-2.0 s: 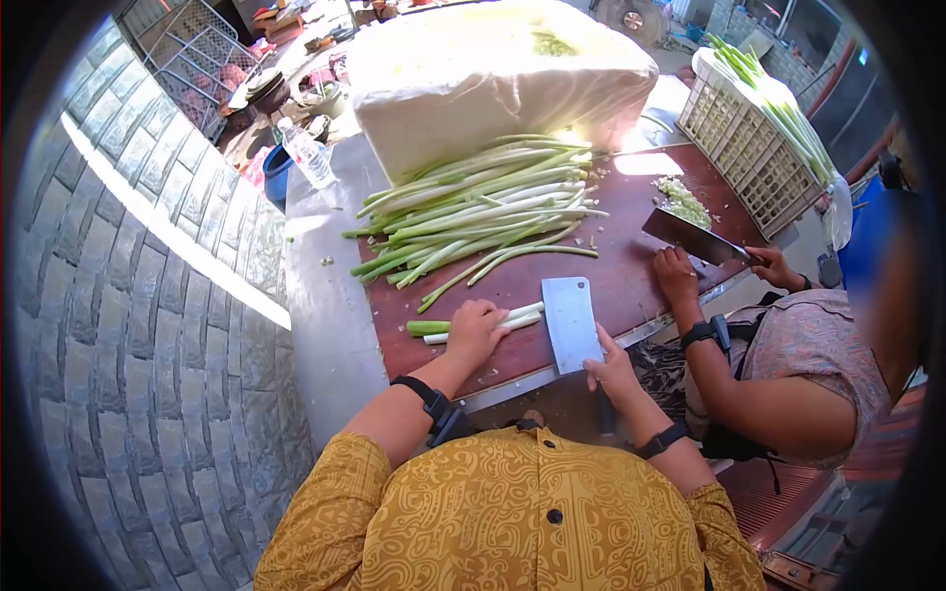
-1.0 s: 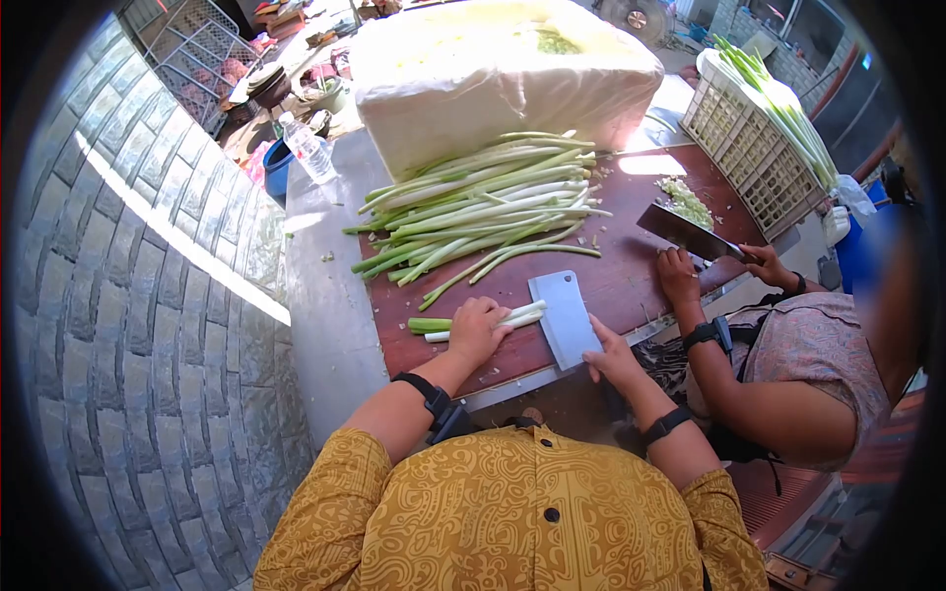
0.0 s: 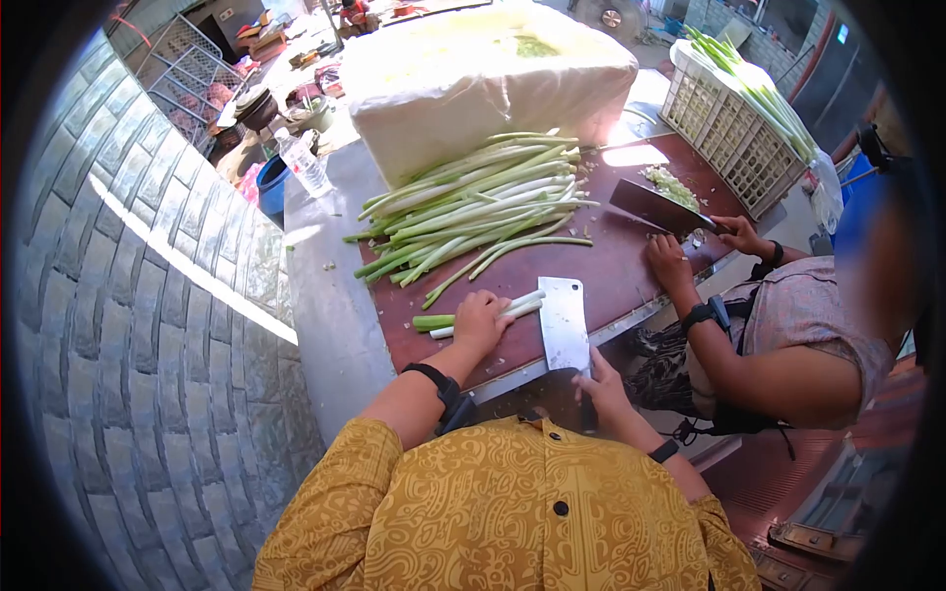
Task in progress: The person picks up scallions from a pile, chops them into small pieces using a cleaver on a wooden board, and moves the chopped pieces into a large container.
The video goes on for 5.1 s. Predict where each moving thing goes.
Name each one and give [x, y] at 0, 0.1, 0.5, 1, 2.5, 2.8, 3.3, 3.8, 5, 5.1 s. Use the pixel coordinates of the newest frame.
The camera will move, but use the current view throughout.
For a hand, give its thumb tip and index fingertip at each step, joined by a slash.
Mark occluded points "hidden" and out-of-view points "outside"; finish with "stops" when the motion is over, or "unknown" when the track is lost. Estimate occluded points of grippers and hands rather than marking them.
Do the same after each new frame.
steel cleaver with black handle: [565, 332] [563, 331] [561, 329] [561, 325] [550, 317] [549, 320] [541, 309] [541, 305] [515, 304] [514, 305]
left hand: [509, 320]/[507, 304] [509, 319]/[507, 303] [510, 319]/[507, 303] [510, 320]/[508, 305] [448, 335]/[447, 322] [448, 334]/[448, 322] [449, 334]/[447, 323] [451, 336]/[445, 321] [476, 325]/[475, 316] [476, 324]/[474, 315]
right hand: [579, 381]/[586, 342] [578, 379]/[583, 341] [597, 384]/[584, 356] [595, 380]/[595, 350] [585, 366]/[585, 338] [588, 370]/[586, 340] [583, 354]/[579, 325] [586, 345]/[580, 316] [554, 349]/[553, 318] [552, 352]/[552, 321]

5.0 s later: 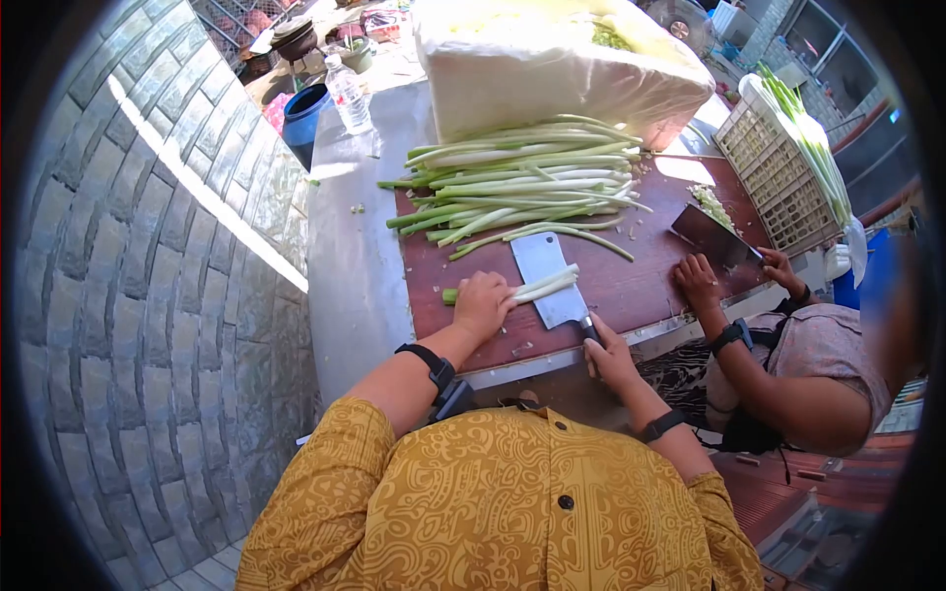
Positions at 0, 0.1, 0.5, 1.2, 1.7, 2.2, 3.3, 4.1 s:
steel cleaver with black handle: [554, 290] [554, 290] [561, 317] [541, 305] [542, 305] [551, 318] [516, 305] [523, 315]
left hand: [512, 303]/[513, 294] [512, 302]/[512, 293] [513, 303]/[512, 295] [514, 306]/[513, 294] [478, 312]/[478, 296] [478, 308]/[477, 300] [479, 309]/[476, 301] [466, 310]/[463, 302]
right hand: [586, 344]/[589, 312] [583, 346]/[587, 314] [590, 377]/[592, 344] [569, 363]/[575, 331] [568, 363]/[575, 332] [583, 375]/[586, 343] [547, 360]/[553, 327] [553, 373]/[559, 339]

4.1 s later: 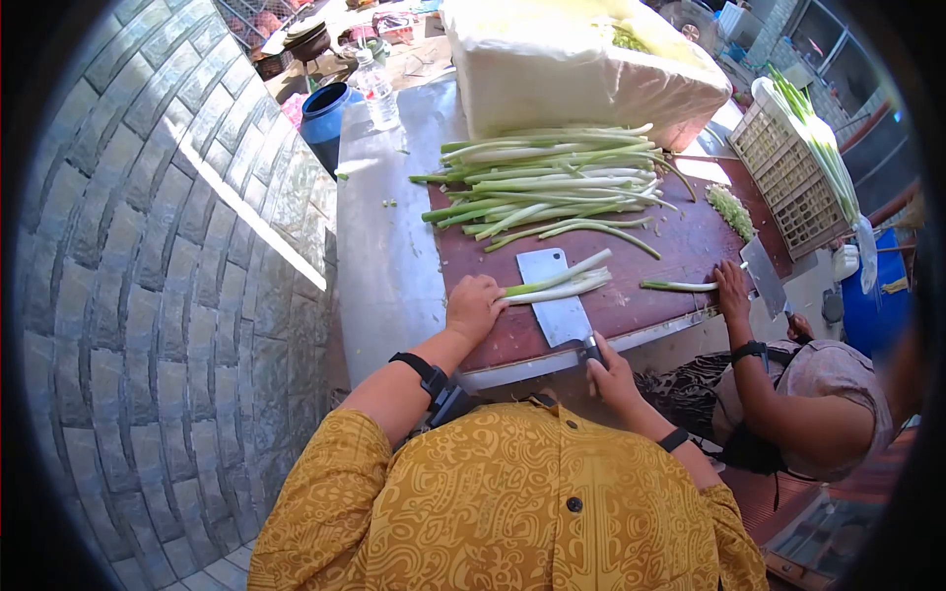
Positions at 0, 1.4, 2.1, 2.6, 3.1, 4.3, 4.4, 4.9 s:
steel cleaver with black handle: [559, 307] [519, 301] [550, 300] [603, 325] [671, 324] [661, 314] stops
small bunch of scallions: [537, 291] [535, 286] [549, 284] [540, 278] [548, 279] [774, 256] stops
left hand: [504, 302]/[501, 294] [508, 295]/[505, 291] [556, 304]/[548, 289] [521, 291]/[518, 281] [538, 294]/[536, 259] unknown
right hand: [589, 364]/[594, 331] [555, 351]/[557, 322] [580, 354]/[582, 324] [643, 370]/[631, 342] [697, 385]/[694, 355] [683, 374]/[687, 345] stops

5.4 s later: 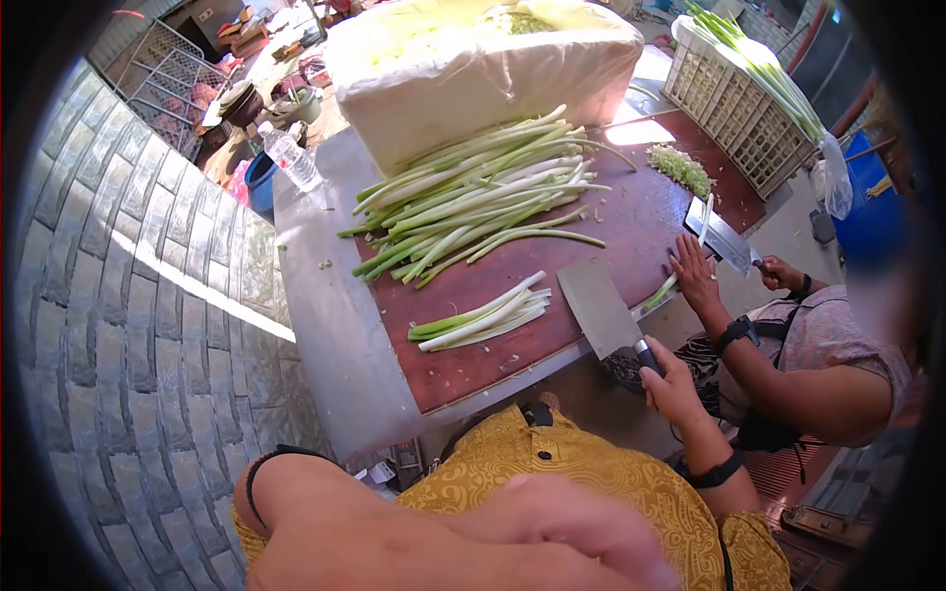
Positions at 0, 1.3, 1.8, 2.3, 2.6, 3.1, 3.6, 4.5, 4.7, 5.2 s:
steel cleaver with black handle: [605, 315] [557, 307] [538, 308] [495, 340] [479, 320] [482, 311] [498, 329] [628, 298] stops
small bunch of scallions: [483, 319] [467, 326] [457, 331] [459, 329] [460, 326] [460, 330] [470, 317] [505, 296] stops
left hand: outside [489, 332]/[490, 319] [478, 341]/[469, 311] [469, 342]/[463, 329] [468, 341]/[464, 331] [455, 343]/[453, 332] [442, 325]/[443, 317] [486, 265]/[490, 257] [467, 255]/[469, 254] [497, 266]/[490, 263]
right hand: [644, 374]/[644, 338] [586, 355]/[579, 333] [576, 352]/[571, 303] [538, 377]/[515, 329] [516, 354]/[495, 307] [519, 346]/[505, 298] [540, 362]/[521, 316] [646, 353]/[658, 300] [648, 356]/[661, 302] [647, 359]/[661, 307]

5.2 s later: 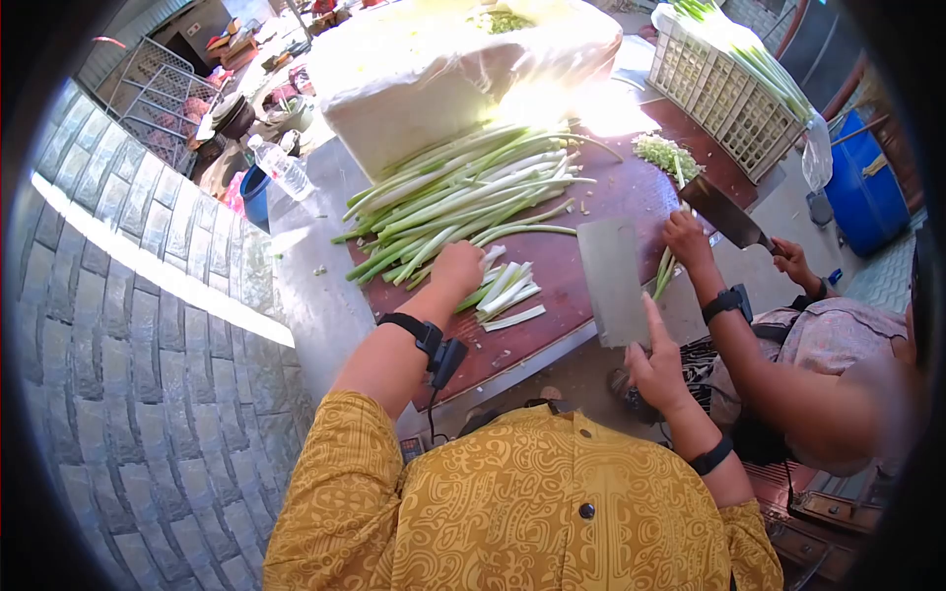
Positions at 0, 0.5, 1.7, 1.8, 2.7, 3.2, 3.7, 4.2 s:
steel cleaver with black handle: [615, 291] [568, 291] [519, 290] [514, 297] [510, 313] [501, 311] [495, 300] [512, 277]
small bunch of scallions: [498, 291] [499, 301] [468, 315] [467, 315] [461, 320] stops
left hand: [484, 264]/[478, 260] [525, 326]/[509, 274] [485, 319]/[483, 303] [485, 318]/[483, 303] [487, 320]/[481, 307] [481, 316]/[477, 314] [483, 317]/[478, 314] [484, 324]/[478, 315]
right hand: [635, 348]/[647, 295] [596, 332]/[594, 282] [558, 328]/[539, 278] [558, 331]/[535, 280] [552, 352]/[529, 304] [544, 350]/[521, 300] [538, 336]/[510, 284] [536, 312]/[529, 262]

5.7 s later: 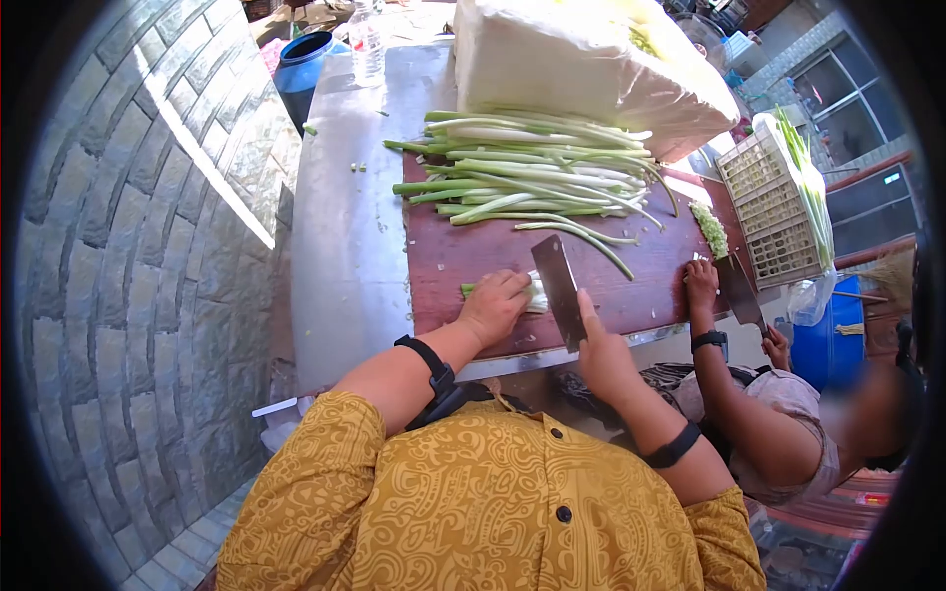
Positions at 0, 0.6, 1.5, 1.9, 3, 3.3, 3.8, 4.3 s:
steel cleaver with black handle: [562, 298] [538, 268] [548, 301] [568, 273] [547, 288] [539, 296] [569, 268] [551, 306]
right hand: [587, 343]/[588, 289] [555, 315]/[561, 262] [575, 348]/[571, 289] [576, 314]/[593, 264] [570, 331]/[574, 275] [563, 344]/[562, 287] [576, 304]/[596, 255] [570, 353]/[576, 299]

